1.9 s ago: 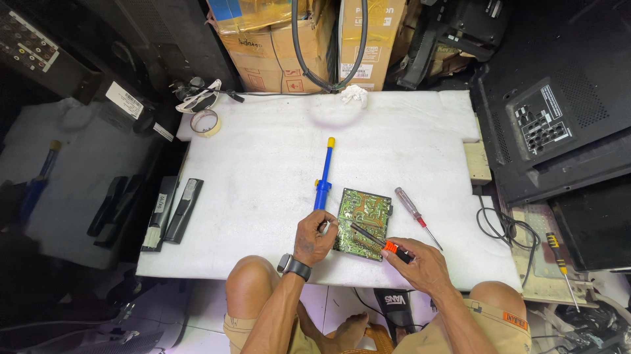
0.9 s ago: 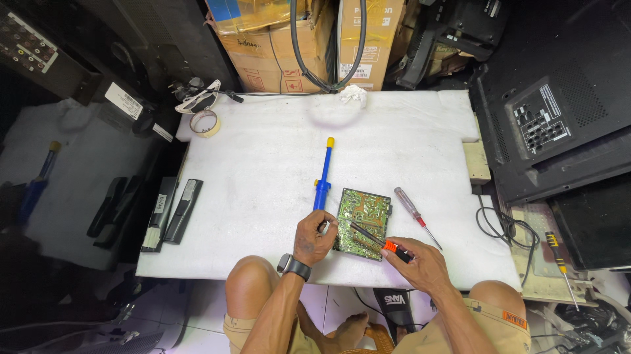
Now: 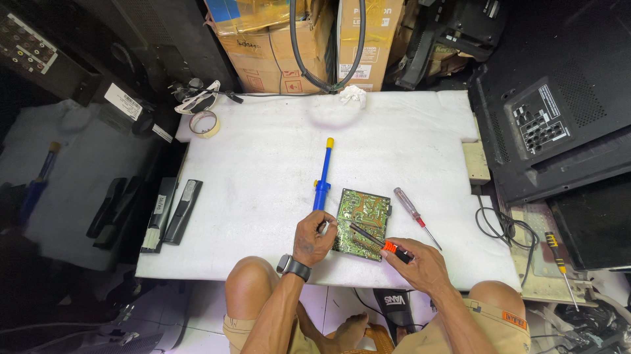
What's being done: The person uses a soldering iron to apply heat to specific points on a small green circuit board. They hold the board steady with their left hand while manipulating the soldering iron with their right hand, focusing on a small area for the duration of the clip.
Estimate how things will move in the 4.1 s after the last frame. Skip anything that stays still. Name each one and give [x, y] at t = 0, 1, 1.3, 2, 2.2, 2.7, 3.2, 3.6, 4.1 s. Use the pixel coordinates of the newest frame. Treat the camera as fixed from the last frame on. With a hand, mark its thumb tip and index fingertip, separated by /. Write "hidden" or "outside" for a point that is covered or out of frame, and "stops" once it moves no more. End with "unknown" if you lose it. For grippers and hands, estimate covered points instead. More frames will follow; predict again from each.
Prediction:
left hand: [331, 224]/[334, 227] [332, 225]/[334, 228] [331, 225]/[334, 228] [332, 225]/[334, 227] [332, 225]/[334, 228] [332, 225]/[334, 228] [324, 221]/[330, 222] [331, 215]/[336, 210] [334, 216]/[335, 214]

